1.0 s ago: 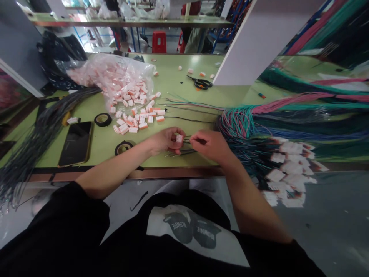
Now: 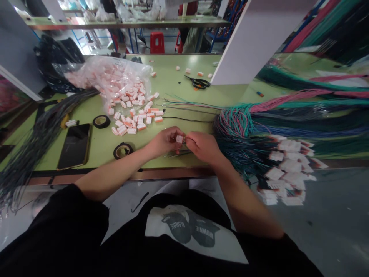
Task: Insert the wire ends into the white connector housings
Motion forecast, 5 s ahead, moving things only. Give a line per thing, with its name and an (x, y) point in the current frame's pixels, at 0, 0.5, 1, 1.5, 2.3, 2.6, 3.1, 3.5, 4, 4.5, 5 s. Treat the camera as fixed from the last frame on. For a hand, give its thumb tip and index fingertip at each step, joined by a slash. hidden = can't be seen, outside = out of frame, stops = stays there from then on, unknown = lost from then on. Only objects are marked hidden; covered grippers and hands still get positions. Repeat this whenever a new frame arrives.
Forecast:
thin wire: (186, 139) (186, 140) (184, 138) (194, 134) stops
thin green wire: hidden hidden hidden hidden hidden hidden hidden hidden (203, 106) (207, 96) (216, 87)
right hand: (186, 139)/(186, 146) (186, 142)/(185, 147) (182, 140)/(181, 144) (218, 99)/(217, 101) (216, 108)/(213, 109) stops

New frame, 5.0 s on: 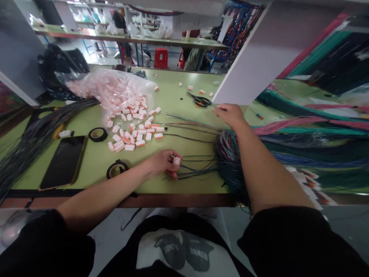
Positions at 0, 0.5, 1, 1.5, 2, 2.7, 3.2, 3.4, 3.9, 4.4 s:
white connector housing: (176, 161) (174, 152) (174, 152) stops
thin green wire: (218, 108) (188, 140) (185, 152) (185, 152) (184, 153) (184, 152) (183, 152) (194, 154) stops
thin wire: hidden hidden hidden hidden hidden hidden hidden hidden (197, 123) (186, 120)
left hand: (184, 169)/(179, 159) (177, 159)/(177, 149) (178, 160)/(179, 149) (177, 158)/(178, 149) (178, 160)/(179, 151) (184, 159)/(182, 151) stops
right hand: (212, 111)/(210, 114) (188, 146)/(181, 140) (188, 152)/(186, 155) (188, 152)/(188, 155) (186, 154)/(184, 156) (184, 153)/(183, 155) (182, 154)/(181, 157) (198, 131)/(194, 132) (214, 126)/(210, 125) (192, 122)/(191, 124)

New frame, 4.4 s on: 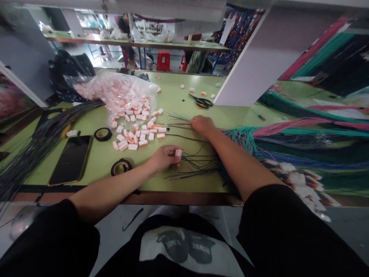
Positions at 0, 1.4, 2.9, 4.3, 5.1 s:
thin wire: (187, 121) (186, 148) hidden hidden hidden
left hand: (185, 159)/(183, 151) (179, 155)/(180, 146) (184, 158)/(185, 149) (181, 152)/(178, 146) (182, 152)/(177, 146)
right hand: (193, 123)/(192, 125) (188, 148)/(186, 151) unknown

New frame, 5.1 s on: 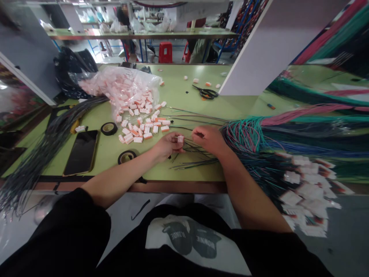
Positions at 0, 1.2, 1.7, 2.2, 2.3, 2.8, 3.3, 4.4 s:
white connector housing: (180, 139) (180, 140) (182, 136) (182, 131) (190, 123) (205, 114) (236, 126) (221, 120)
left hand: (187, 144)/(182, 138) (185, 145)/(185, 138) (187, 141)/(188, 134) (189, 137)/(186, 130) (193, 132)/(190, 126) (213, 125)/(217, 131) (226, 140)/(228, 139) (214, 136)/(215, 142)
right hand: (193, 136)/(193, 139) (187, 137)/(186, 141) (186, 146)/(187, 140) (197, 139)/(198, 141) (201, 136)/(200, 138) (209, 135)/(202, 133) unknown

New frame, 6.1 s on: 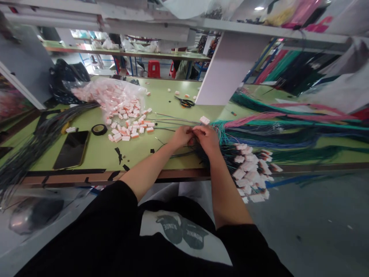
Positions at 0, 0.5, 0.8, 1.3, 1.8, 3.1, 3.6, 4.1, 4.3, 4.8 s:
white connector housing: (205, 120) (208, 121) (208, 122) (209, 122) (207, 124) (204, 118) (198, 118) (241, 138) (240, 139) hidden
black tape roll: (195, 134) (197, 139) (199, 140) (198, 140) (192, 124) hidden hidden hidden hidden hidden
left hand: (192, 136)/(195, 137) (195, 138)/(200, 136) (196, 132)/(195, 136) (199, 132)/(198, 133) (202, 133)/(197, 134) (199, 130)/(195, 135) (193, 132)/(194, 135) (226, 144)/(230, 144) (224, 145)/(224, 145) (220, 145)/(228, 146)
right hand: (194, 130)/(190, 130) (196, 130)/(194, 124) (202, 130)/(195, 126) (202, 132)/(198, 135) (198, 131)/(194, 129) (200, 133)/(198, 138) (181, 178)/(179, 181) (200, 204)/(194, 205) (201, 206)/(193, 207) (197, 210)/(189, 208)

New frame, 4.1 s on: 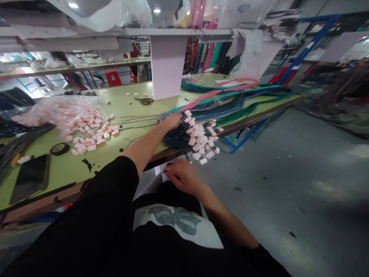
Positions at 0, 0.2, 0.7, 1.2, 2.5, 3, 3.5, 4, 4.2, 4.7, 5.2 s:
white connector housing: hidden hidden hidden hidden hidden hidden (65, 143) (118, 133) (127, 137) (128, 140) (129, 141)
thin dark wire: hidden hidden hidden hidden (140, 149) (140, 149) (134, 146) (128, 140) stops
left hand: (180, 122)/(182, 121) (179, 124)/(178, 124) (177, 125)/(181, 124) (154, 112)/(158, 111) unknown
right hand: (166, 172)/(164, 176) (168, 174)/(165, 178) (166, 177)/(163, 181) (152, 174)/(143, 168) (158, 146)/(152, 142) (151, 146)/(151, 147) (144, 144)/(144, 145) (135, 141)/(135, 142) (136, 140)/(136, 141) (138, 141)/(139, 145) (139, 143)/(140, 146)

